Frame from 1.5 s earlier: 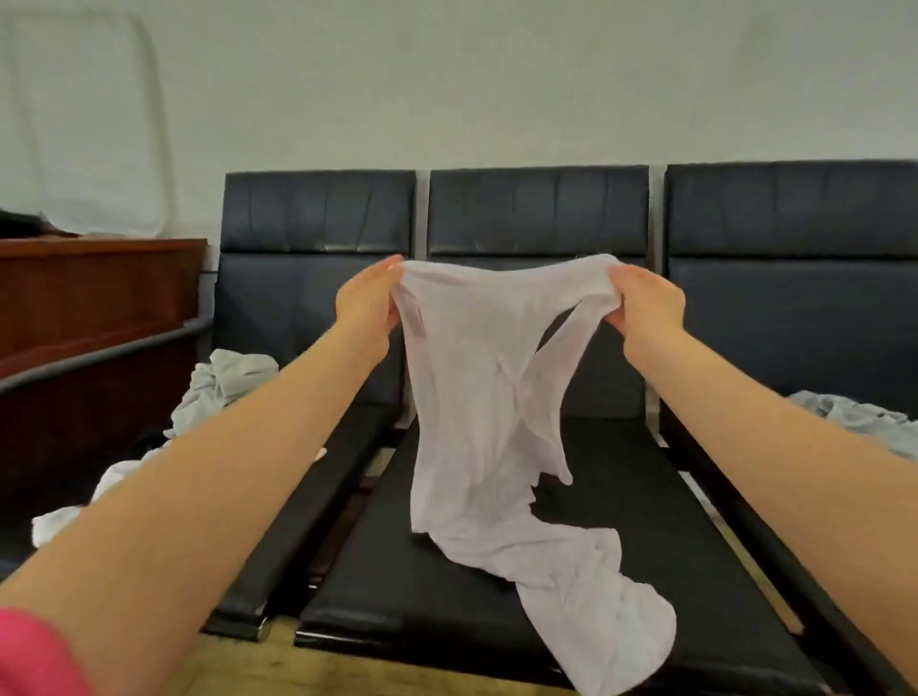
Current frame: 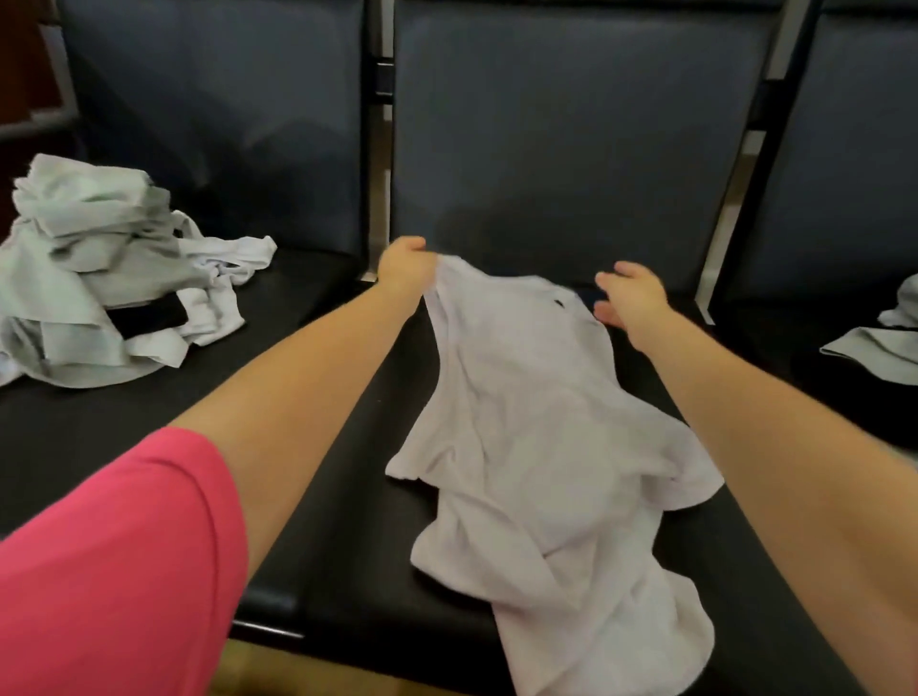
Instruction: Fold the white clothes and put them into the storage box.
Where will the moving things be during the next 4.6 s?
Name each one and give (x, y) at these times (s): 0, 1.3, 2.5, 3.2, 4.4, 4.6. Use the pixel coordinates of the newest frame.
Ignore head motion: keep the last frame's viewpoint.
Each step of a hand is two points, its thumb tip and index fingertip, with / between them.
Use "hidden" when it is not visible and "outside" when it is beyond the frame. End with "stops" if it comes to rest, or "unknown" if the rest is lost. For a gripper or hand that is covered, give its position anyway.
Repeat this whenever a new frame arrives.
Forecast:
white tank top: (545, 466) (536, 469) (537, 454) (485, 427) (516, 472) (463, 479)
left hand: (427, 260)/(422, 244) (395, 423)/(412, 398) (450, 443)/(449, 416) (330, 371)/(324, 342) (304, 362)/(330, 378) (263, 455)/(294, 457)
right hand: (600, 281)/(614, 266) (638, 409)/(626, 404) (612, 424)/(588, 418) (596, 408)/(612, 395) (713, 400)/(703, 368) (645, 457)/(651, 426)

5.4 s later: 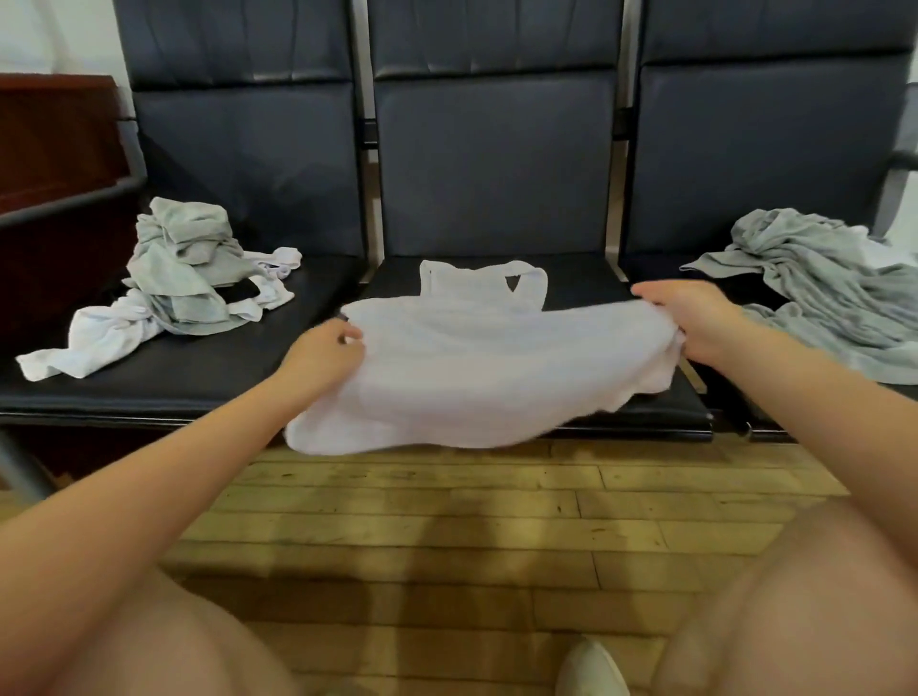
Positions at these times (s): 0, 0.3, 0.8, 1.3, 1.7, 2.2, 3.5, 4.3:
white tank top: (488, 366) (495, 380) (489, 406) (480, 389) (492, 394) (492, 382) (494, 401) (496, 389)
left hand: (353, 338)/(362, 330) (375, 338)/(371, 348) (387, 307)/(377, 281) (357, 304)/(352, 282) (372, 316)/(377, 301) (435, 268)/(424, 256) (433, 327)/(429, 335) (391, 287)/(397, 287)
right hand: (635, 291)/(630, 291) (577, 350)/(591, 332) (514, 309)/(545, 307) (524, 274)/(522, 281) (577, 308)/(576, 303) (519, 261)/(530, 263) (539, 321)/(532, 328) (561, 279)/(561, 281)

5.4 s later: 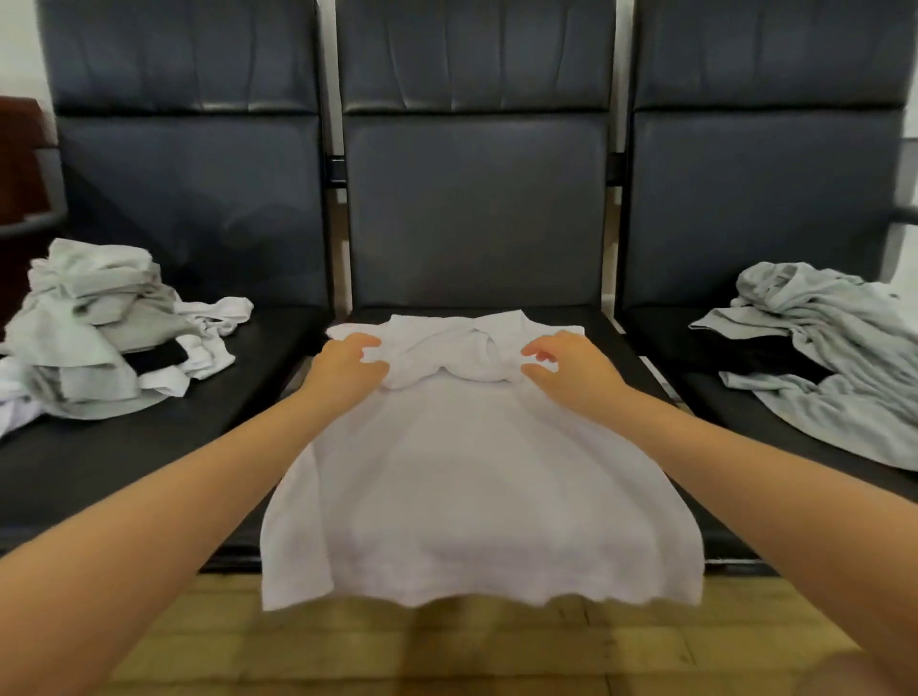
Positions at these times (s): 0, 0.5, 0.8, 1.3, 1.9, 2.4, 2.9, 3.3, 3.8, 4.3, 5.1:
white tank top: (473, 459) (464, 459) (452, 466) (443, 460) (463, 426) (465, 430) (478, 443) (473, 435) (453, 405) (453, 400) (449, 430)
left hand: (380, 356)/(381, 344) (307, 470)/(306, 436) (253, 454)/(270, 428) (278, 470)/(274, 454) (356, 468)/(368, 439) (365, 462)/(385, 459) (392, 468)/(396, 448) (353, 421)/(382, 409) (310, 389)/(324, 379) (350, 414)/(369, 407) (275, 354)/(294, 353)
right hand: (525, 364)/(522, 351) (483, 504)/(476, 481) (464, 499)/(449, 472) (436, 491)/(439, 493) (464, 430)/(467, 430) (422, 516)/(435, 490) (454, 431)/(459, 446) (447, 436)/(452, 446) (548, 367)/(542, 368) (536, 412)/(524, 414) (608, 387)/(597, 389)

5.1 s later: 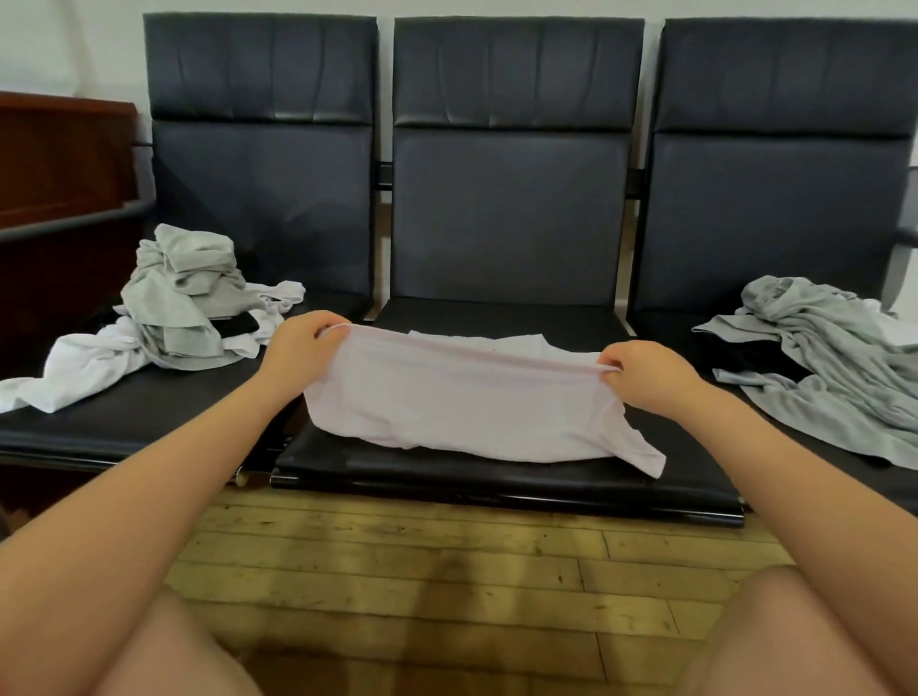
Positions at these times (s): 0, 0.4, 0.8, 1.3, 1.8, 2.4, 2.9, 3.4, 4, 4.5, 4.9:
white tank top: (473, 395) (487, 377) (487, 372) (484, 387) (489, 381) (485, 385) (489, 393) (480, 395) (492, 397) (455, 396) (446, 395)
left hand: (340, 324)/(353, 326) (357, 308)/(366, 307) (368, 300)/(377, 298) (364, 323)/(359, 313) (371, 376)/(372, 363) (334, 365)/(336, 351) (354, 368)/(353, 351) (364, 351)/(366, 341) (439, 376)/(442, 375) (405, 375)/(410, 373) (395, 367)/(408, 363)
right hand: (607, 368)/(598, 371) (617, 316)/(609, 316) (612, 312)/(605, 313) (591, 354)/(605, 328) (619, 385)/(617, 366) (638, 374)/(639, 349) (623, 381)/(631, 369) (595, 380)/(600, 372) (607, 372)/(599, 365) (495, 323)/(490, 308) (508, 340)/(505, 349)

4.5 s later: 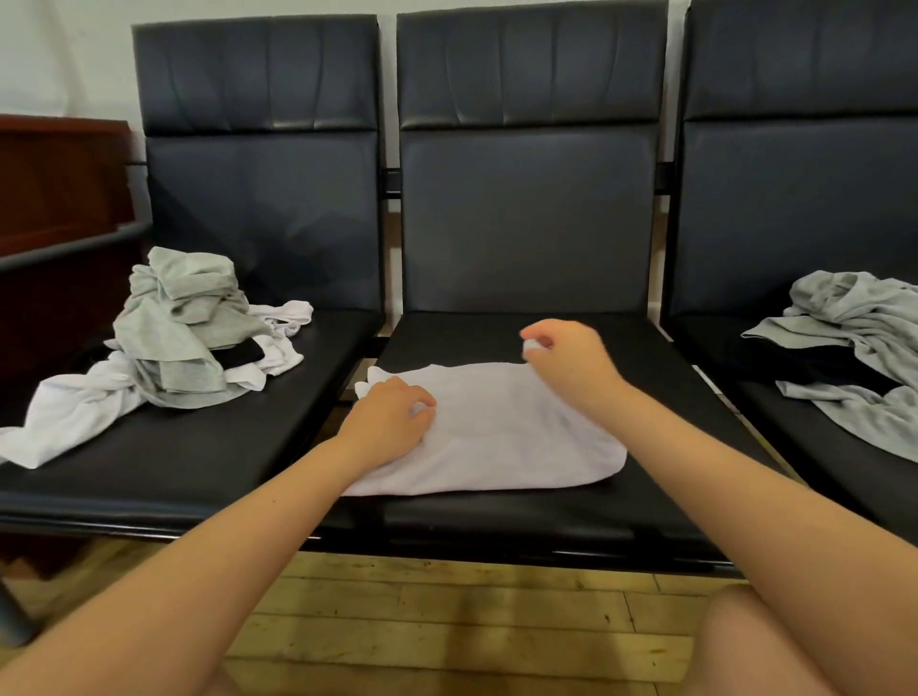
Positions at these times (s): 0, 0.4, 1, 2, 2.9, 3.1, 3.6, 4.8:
white tank top: (488, 428) (477, 426) (484, 421) (476, 423) (545, 432) (548, 432) (547, 420) outside
left hand: (429, 405)/(435, 402) (418, 397)/(432, 391) (507, 415)/(508, 396) (438, 398)/(433, 381) (486, 402)/(467, 376) (493, 395)/(461, 343) (493, 373)/(490, 335) outside
right hand: (531, 343)/(523, 325) (546, 360)/(541, 371) (566, 394)/(558, 362) (503, 395)/(522, 375) (588, 402)/(596, 374) (598, 407)/(618, 377) (607, 369)/(604, 345) outside

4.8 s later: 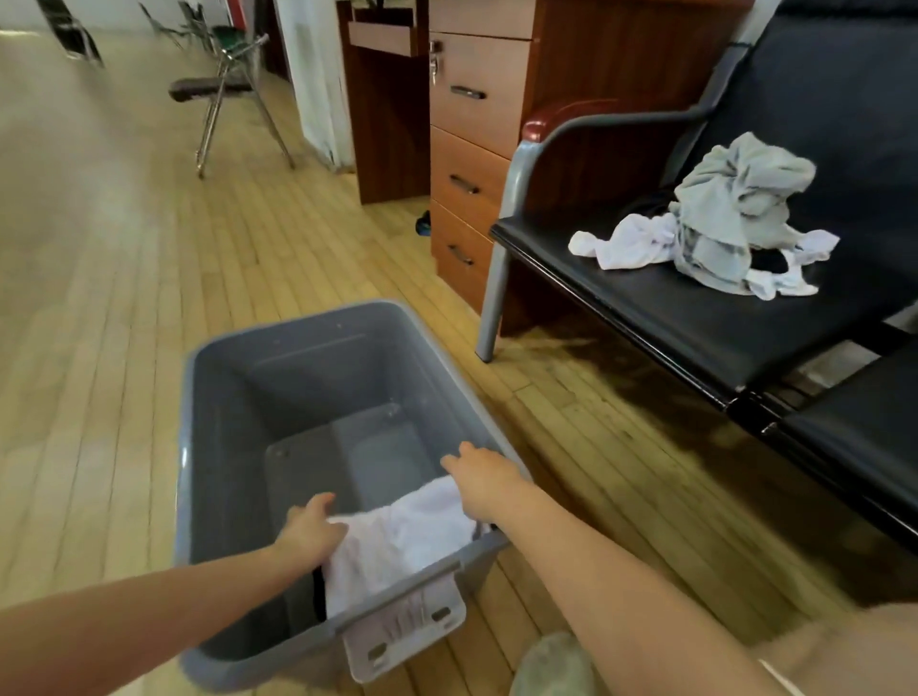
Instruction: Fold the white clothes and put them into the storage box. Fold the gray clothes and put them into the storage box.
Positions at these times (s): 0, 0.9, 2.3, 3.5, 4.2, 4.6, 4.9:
light gray garment: (734, 208) (724, 215) outside outside outside outside outside
left hand: (339, 528)/(331, 497) (640, 233)/(642, 229) outside outside outside outside outside
right hand: (467, 484)/(450, 459) (790, 167)/(805, 155) outside outside outside outside outside

